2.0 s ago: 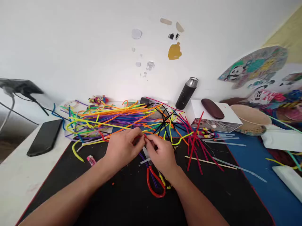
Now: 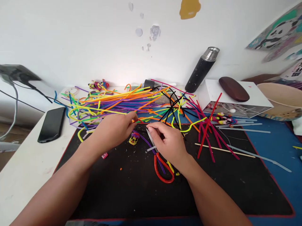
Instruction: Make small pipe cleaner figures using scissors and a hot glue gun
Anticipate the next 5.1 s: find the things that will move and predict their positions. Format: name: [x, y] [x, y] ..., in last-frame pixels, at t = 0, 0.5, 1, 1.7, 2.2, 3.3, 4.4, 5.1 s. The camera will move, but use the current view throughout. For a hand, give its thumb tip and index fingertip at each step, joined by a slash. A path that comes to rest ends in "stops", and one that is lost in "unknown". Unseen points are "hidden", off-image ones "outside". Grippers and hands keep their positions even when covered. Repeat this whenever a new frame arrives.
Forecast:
red pipe cleaner: [141, 124] [146, 124] [148, 125] [148, 125] [147, 125] [150, 126] [128, 157] [129, 156]
left hand: [135, 121]/[134, 120] [141, 126]/[141, 122] [143, 125]/[143, 125] [145, 126]/[143, 130] [142, 126]/[142, 129] [147, 127]/[144, 131] [151, 128]/[146, 133] [150, 128]/[146, 133]
right hand: [151, 128]/[146, 128] [151, 127]/[148, 125] [152, 127]/[150, 130] [152, 125]/[153, 131] [151, 127]/[151, 132] [152, 124]/[153, 130] stops

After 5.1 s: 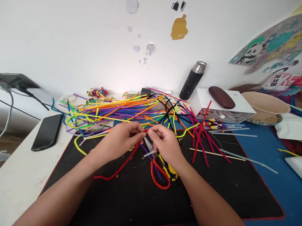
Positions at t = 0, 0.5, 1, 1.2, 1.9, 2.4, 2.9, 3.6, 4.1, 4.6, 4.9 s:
red pipe cleaner: [126, 162] [115, 160] [108, 157] [108, 157] [108, 158] [116, 154] [116, 155] [121, 159] [117, 158] [134, 164] [137, 165]
left hand: [147, 134]/[143, 138] [140, 134]/[137, 132] [130, 134]/[128, 134] [130, 135]/[128, 135] [130, 137]/[129, 136] [138, 129]/[135, 128] [141, 133]/[137, 133] [141, 133]/[141, 134] [143, 133]/[142, 137] [143, 128]/[139, 130] [141, 124]/[138, 128]
right hand: [147, 130]/[149, 136] [148, 130]/[149, 136] [147, 132]/[147, 137] [147, 133]/[146, 137] [146, 135]/[145, 140] [147, 133]/[146, 138] [147, 130]/[148, 135] [147, 132]/[149, 137] [147, 133]/[148, 139] [141, 137]/[141, 140] [138, 141]/[141, 148]

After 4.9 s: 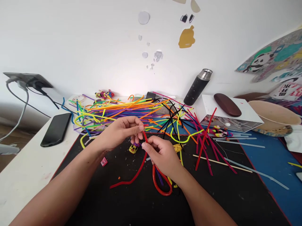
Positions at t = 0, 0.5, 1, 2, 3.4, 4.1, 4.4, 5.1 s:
red pipe cleaner: [141, 168] [147, 168] [170, 185] [173, 188] [174, 188] [172, 186] stops
left hand: [147, 127]/[143, 131] [143, 130]/[138, 135] [138, 137]/[134, 141] [145, 138]/[141, 142] [145, 139]/[142, 141] [144, 137]/[139, 140] [141, 137]/[138, 142] [145, 144]/[140, 150]
right hand: [142, 144]/[144, 151] [145, 142]/[147, 149] [146, 142]/[146, 147] [147, 140]/[147, 145] [149, 140]/[149, 145] [146, 141]/[146, 145] [148, 141]/[147, 143] [149, 142]/[148, 144]

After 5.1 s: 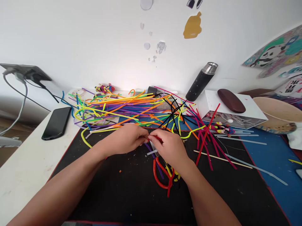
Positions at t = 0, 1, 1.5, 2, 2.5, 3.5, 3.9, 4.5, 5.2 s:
red pipe cleaner: [171, 180] [183, 186] [147, 134] [149, 133] [150, 129] [149, 134] [151, 132] [149, 129] [150, 132]
left hand: [146, 139]/[141, 145] [149, 128]/[147, 131] [143, 127]/[143, 129] [145, 134]/[146, 138] [148, 128]/[144, 132] [146, 136]/[145, 139] [149, 134]/[147, 137] [147, 129]/[146, 131] [148, 134]/[147, 136]
right hand: [150, 137]/[149, 139] [147, 135]/[148, 145] [147, 138]/[149, 144] [154, 132]/[150, 135] [149, 133]/[154, 148] [152, 132]/[153, 141] [153, 129]/[155, 142] [149, 135]/[151, 145] [152, 133]/[150, 138]

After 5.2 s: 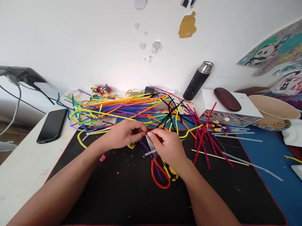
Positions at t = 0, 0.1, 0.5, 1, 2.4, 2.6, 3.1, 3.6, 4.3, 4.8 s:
red pipe cleaner: [147, 132] [147, 132] [148, 134] [152, 133] [152, 135] [152, 131] [150, 127] [149, 127] [146, 130] [146, 130]
left hand: [145, 134]/[144, 137] [145, 135]/[144, 137] [146, 136]/[144, 140] [150, 134]/[146, 138] [152, 135]/[150, 138] [153, 132]/[150, 135] [151, 126]/[149, 129] [151, 126]/[148, 125] [148, 131]/[150, 130] [148, 129]/[147, 130]
right hand: [149, 133]/[147, 139] [150, 133]/[148, 139] [151, 131]/[151, 136] [153, 126]/[156, 137] [152, 127]/[155, 140] [153, 126]/[152, 139] [148, 132]/[146, 140] [147, 134]/[143, 140] [144, 136]/[144, 145] [145, 137]/[147, 148]

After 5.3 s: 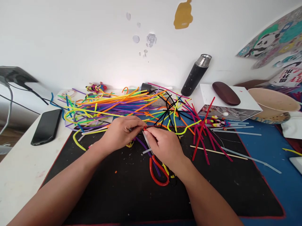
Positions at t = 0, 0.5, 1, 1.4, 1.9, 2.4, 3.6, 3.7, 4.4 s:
left hand: [144, 127]/[148, 129] [146, 129]/[148, 130] [148, 128]/[150, 128] [148, 129]/[150, 128] [143, 124]/[145, 125] [149, 128]/[149, 129] [148, 124]/[147, 123] [148, 125]/[148, 123] [145, 133]/[149, 131]
right hand: [146, 132]/[146, 140] [151, 126]/[151, 133] [150, 125]/[148, 135] [149, 126]/[148, 137] [147, 131]/[147, 139] [152, 125]/[150, 131] [152, 123]/[144, 132] [151, 123]/[144, 134] [141, 134]/[139, 151]

